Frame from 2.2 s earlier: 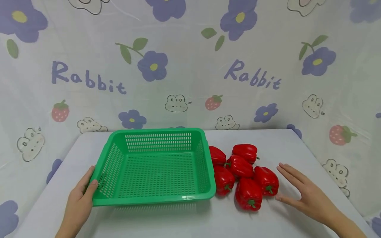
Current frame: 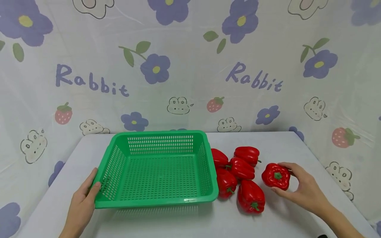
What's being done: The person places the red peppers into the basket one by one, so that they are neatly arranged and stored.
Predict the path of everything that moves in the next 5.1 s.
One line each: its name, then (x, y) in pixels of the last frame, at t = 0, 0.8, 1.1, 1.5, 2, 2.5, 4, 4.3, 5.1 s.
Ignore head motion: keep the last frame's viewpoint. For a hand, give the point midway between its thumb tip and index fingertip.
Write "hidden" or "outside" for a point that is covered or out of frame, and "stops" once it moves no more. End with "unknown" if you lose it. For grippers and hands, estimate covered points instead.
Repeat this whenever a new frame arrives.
red bell pepper: (276, 177) (255, 159) (231, 150) (179, 148) (148, 143) (138, 146) (134, 155) stops
right hand: (270, 171) (251, 155) (231, 146) (186, 142) (157, 138) (147, 140) (143, 148) stops

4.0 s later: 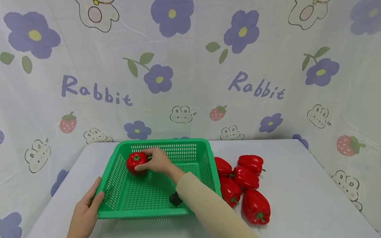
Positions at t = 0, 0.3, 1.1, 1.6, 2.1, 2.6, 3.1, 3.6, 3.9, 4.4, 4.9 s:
right hand: (146, 156) (146, 155) (147, 157) (151, 146) (177, 140) (228, 149) (252, 169) (259, 190) (259, 198) (254, 200) (253, 201)

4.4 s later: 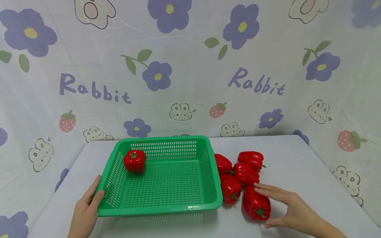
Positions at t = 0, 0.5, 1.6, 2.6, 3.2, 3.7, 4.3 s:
red bell pepper: (256, 204) (256, 204) (256, 203) (257, 199) (259, 199) (260, 196) (258, 190)
right hand: (255, 197) (253, 198) (249, 195) (252, 193) (254, 192) (254, 189) (253, 182)

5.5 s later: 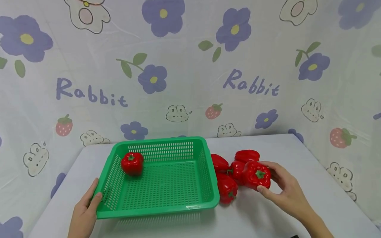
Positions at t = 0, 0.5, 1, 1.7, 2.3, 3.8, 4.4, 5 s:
red bell pepper: (257, 175) (223, 162) (181, 152) (156, 150) (153, 157) (152, 162) stops
right hand: (254, 170) (226, 158) (189, 144) (165, 143) (162, 150) (159, 153) (160, 153) (162, 151)

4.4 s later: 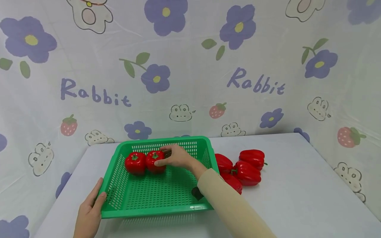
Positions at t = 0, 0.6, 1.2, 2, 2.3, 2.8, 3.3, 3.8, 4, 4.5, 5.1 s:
right hand: (164, 153) (165, 150) (183, 137) (216, 141) (235, 157) (241, 172) (235, 175) stops

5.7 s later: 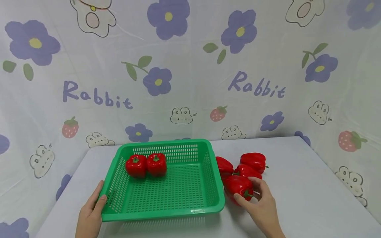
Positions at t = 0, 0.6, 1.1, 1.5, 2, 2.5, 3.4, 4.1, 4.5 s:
red bell pepper: (239, 189) (242, 186) (245, 186) (247, 186) (250, 179) (214, 158) (191, 160) (184, 163) (181, 162)
right hand: (240, 178) (245, 176) (247, 175) (250, 173) (252, 167) (218, 149) (190, 152) (184, 155) (181, 154)

